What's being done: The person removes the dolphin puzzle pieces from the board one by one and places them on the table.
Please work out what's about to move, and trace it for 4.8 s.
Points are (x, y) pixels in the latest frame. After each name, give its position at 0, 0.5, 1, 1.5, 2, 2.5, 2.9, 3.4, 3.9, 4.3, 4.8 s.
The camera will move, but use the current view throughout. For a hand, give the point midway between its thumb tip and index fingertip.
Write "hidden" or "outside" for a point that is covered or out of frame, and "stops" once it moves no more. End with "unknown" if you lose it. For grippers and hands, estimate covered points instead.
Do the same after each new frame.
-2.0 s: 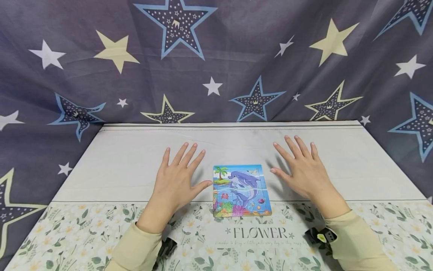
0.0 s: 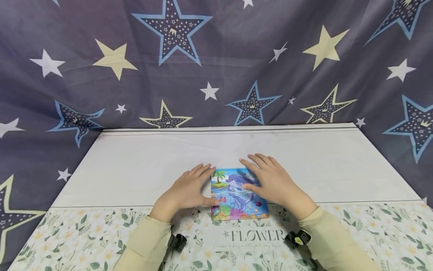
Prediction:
palm tree puzzle piece: (220, 178) (220, 178) (220, 178) (219, 178) (220, 178) (220, 178) (221, 177) (222, 176) (244, 170) (260, 158) (270, 150)
right hand: (236, 173) (223, 174) (218, 178) (216, 180) (216, 179) (216, 177) (216, 174) (220, 171) (241, 165) (258, 152) (267, 144)

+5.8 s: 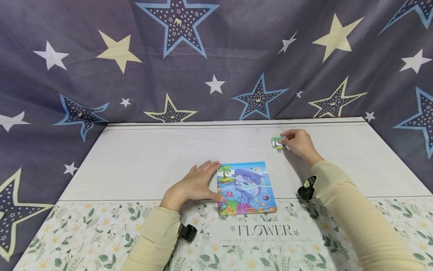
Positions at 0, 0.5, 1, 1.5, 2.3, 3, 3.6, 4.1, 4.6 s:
right hand: (275, 138) (275, 138) (264, 142) (248, 151) (233, 168) (231, 176) (230, 175) (231, 173) (234, 171)

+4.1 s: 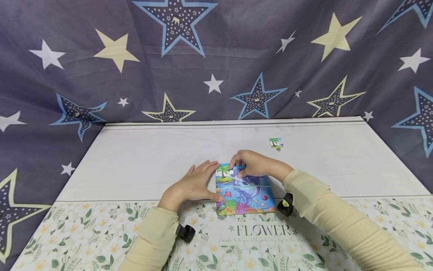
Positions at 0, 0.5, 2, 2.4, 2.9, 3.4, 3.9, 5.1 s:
dolphin head puzzle piece: (239, 170) (239, 171) (242, 168) (253, 164) (267, 156) (283, 149) (294, 144) (293, 142)
right hand: (229, 173) (233, 171) (239, 167) (249, 162) (263, 153) (277, 146) (289, 140) (291, 138)

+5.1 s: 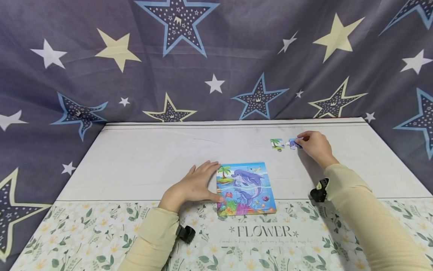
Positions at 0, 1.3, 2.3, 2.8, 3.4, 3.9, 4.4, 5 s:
dolphin back corner puzzle piece: (258, 172) (258, 172) (258, 172) (257, 172) (257, 172) (255, 171) (256, 171) (270, 166)
right hand: (292, 139) (272, 151) (250, 171) (249, 173) (249, 173) (249, 170) (251, 165) (265, 160)

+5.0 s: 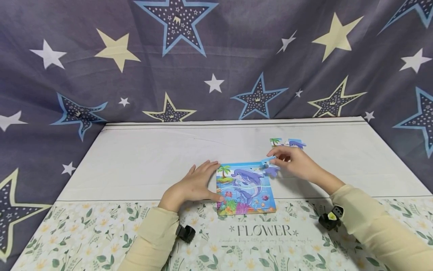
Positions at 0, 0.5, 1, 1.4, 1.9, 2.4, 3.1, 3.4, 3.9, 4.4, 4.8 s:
dolphin back corner puzzle piece: (269, 166) (286, 162) (306, 158) (313, 151) (315, 146) (313, 145) stops
right hand: (265, 159) (281, 155) (302, 150) (311, 144) (313, 138) (311, 137) (312, 140) (311, 140) (302, 138) (286, 145) (272, 154)

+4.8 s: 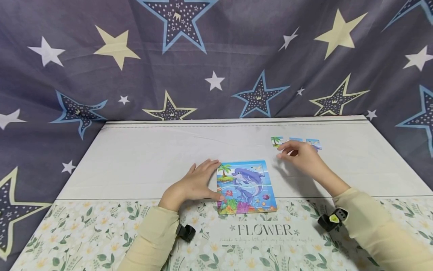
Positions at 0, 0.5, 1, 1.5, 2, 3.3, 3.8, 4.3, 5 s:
blue sea puzzle piece: (227, 187) (227, 187) (227, 187) (227, 187) (226, 187) (227, 186) (227, 186) (233, 184) (252, 168)
right hand: (273, 153) (254, 164) (238, 176) (227, 183) (225, 184) (226, 182) (227, 181) (232, 177) (250, 163)

